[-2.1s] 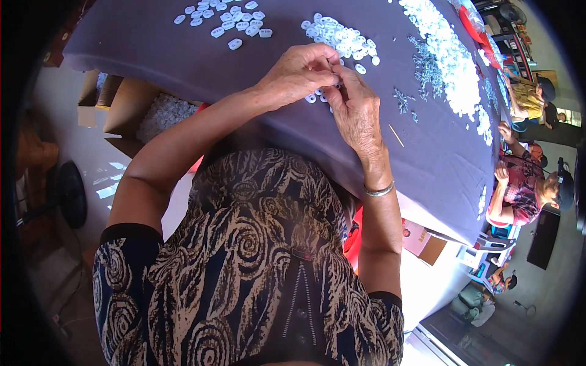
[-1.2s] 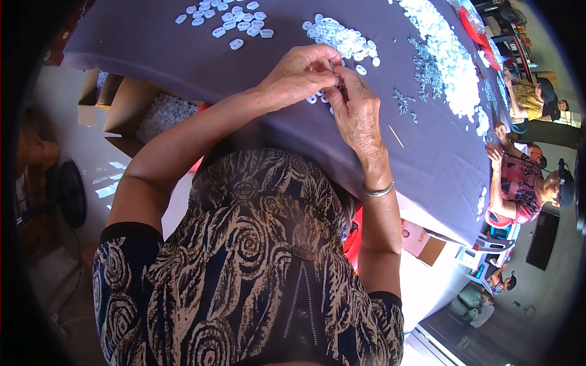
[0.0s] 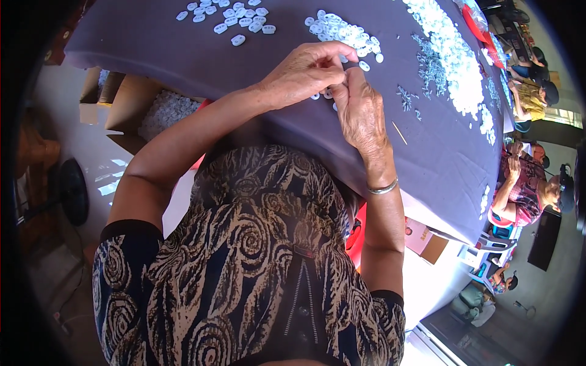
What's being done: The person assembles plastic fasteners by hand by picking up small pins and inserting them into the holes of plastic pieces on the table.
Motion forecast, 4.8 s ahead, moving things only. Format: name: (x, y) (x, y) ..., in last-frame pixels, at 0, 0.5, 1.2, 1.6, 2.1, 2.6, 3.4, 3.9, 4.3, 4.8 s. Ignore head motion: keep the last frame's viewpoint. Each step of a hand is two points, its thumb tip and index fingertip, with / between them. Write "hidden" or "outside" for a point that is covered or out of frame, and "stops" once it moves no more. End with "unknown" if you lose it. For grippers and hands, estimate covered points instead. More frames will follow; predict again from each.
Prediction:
white oval plastic fastener: hidden hidden hidden hidden (339, 73) (352, 72) (367, 67) (372, 67) (373, 60) (368, 68)
left hand: (343, 76)/(357, 65) (353, 69)/(367, 82) (341, 54)/(350, 78) (340, 52)/(345, 75) (327, 35)/(359, 60) (339, 54)/(356, 60) (353, 57)/(369, 56) (365, 65)/(368, 56) (364, 53)/(367, 53) (363, 64)/(364, 64)
right hand: (337, 79)/(345, 83) (330, 87)/(333, 72) (320, 84)/(325, 72) (323, 79)/(320, 65) (328, 76)/(343, 70) (350, 75)/(345, 68) (365, 73)/(351, 68) (366, 74)/(361, 73) (369, 66)/(363, 72) (372, 74)/(368, 77)

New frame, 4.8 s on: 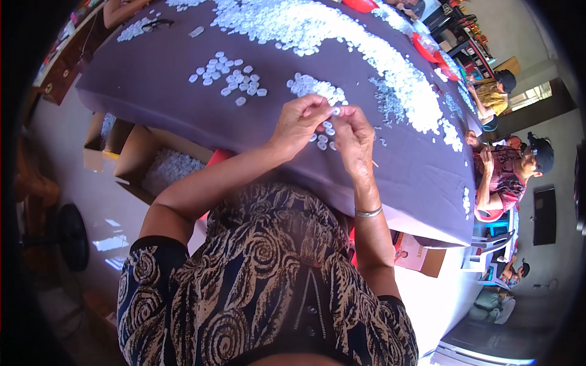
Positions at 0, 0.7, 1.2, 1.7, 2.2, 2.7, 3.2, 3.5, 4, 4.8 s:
white oval plastic fastener: (335, 111) (349, 126) (363, 117) hidden hidden hidden hidden hidden hidden hidden
left hand: (331, 109)/(332, 109) (312, 107)/(311, 107) (301, 120)/(301, 119) (296, 128)/(296, 124) (303, 137)/(304, 131) (308, 140)/(310, 127) (304, 127)/(305, 119) (299, 116)/(302, 111) (295, 120)/(298, 115) (327, 94)/(329, 90)
right hand: (338, 115)/(336, 117) (354, 123)/(351, 127) (363, 108)/(365, 112) (330, 31)/(339, 20) (375, 124)/(375, 123) (379, 158)/(379, 165) (386, 144)/(381, 153) (368, 151)/(371, 157) (360, 129)/(362, 126) (339, 105)/(343, 102)

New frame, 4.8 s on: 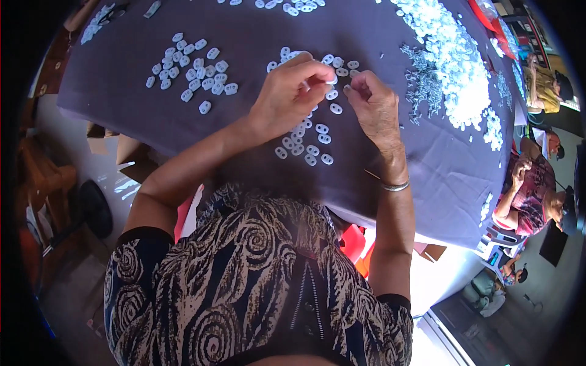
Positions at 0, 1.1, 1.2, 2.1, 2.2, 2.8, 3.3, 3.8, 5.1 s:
white oval plastic fastener: (347, 90) (351, 84) (351, 84) (345, 71) stops
small metal pin: hidden hidden hidden hidden hidden hidden (359, 77) (346, 65) hidden
left hand: (325, 84)/(328, 79) (345, 82)/(355, 63) (346, 83)/(354, 64) (341, 72)/(348, 57) (339, 72)/(345, 57) (340, 72)/(348, 59) (338, 76)/(347, 61) (341, 77)/(346, 59) (336, 80)/(341, 64)
right hand: (349, 88)/(354, 85) (358, 86)/(356, 83) (358, 86)/(355, 83) (413, 124)/(413, 120) (407, 126)/(406, 122) (387, 124)/(390, 122) (369, 74)/(370, 71) (355, 70)/(354, 65) (352, 76)/(353, 73)

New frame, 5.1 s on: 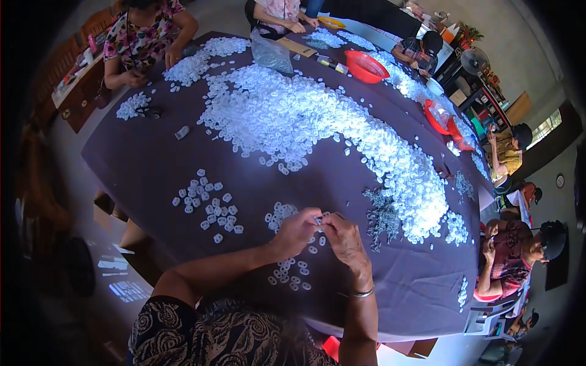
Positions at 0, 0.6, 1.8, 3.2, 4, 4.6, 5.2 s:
white two-hole plastic cover: hidden hidden (326, 243) (325, 217) (322, 220) (322, 223) hidden
right hand: (326, 225)/(326, 223) (352, 218)/(352, 215) (328, 242)/(330, 237) (329, 217)/(330, 216) (320, 227)/(324, 218) (317, 229)/(323, 217) (312, 231)/(320, 224)

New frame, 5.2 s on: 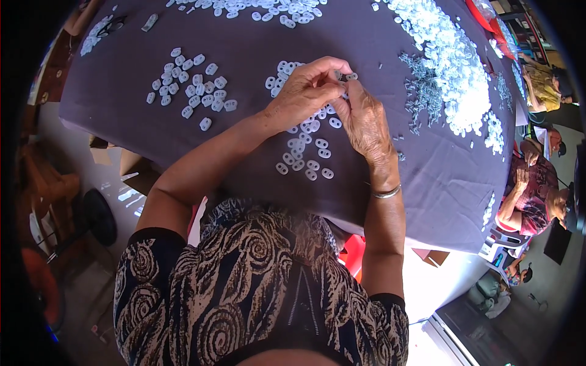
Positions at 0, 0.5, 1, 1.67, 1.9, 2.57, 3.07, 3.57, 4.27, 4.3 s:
white oval plastic fastener: (344, 93) hidden hidden hidden hidden hidden (237, 58) stops
left hand: (343, 89)/(352, 74) (345, 87)/(363, 84) (330, 81)/(344, 96) (331, 80)/(338, 100) (338, 75)/(346, 80) (255, 71)/(250, 64) (295, 87)/(297, 77) (344, 74)/(352, 68) (334, 68)/(345, 59) (334, 67)/(345, 58)
right hand: (333, 97)/(345, 88) (327, 99)/(327, 90) (318, 103)/(317, 88) (319, 108)/(317, 94) (322, 94)/(330, 81) (380, 78)/(381, 76) (362, 88)/(364, 84) stops

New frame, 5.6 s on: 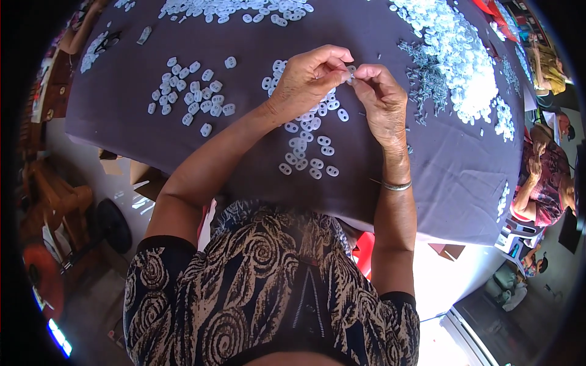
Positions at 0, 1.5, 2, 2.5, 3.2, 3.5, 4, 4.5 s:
small metal pin: hidden hidden hidden (370, 89) (353, 72) (353, 76) (349, 74) hidden
right hand: (355, 81)/(356, 74) (355, 84)/(355, 83) (366, 94)/(369, 91) (373, 90)/(376, 92) (361, 72)/(356, 70) (359, 73)/(356, 73) (352, 73)/(352, 76) (372, 66)/(364, 68)

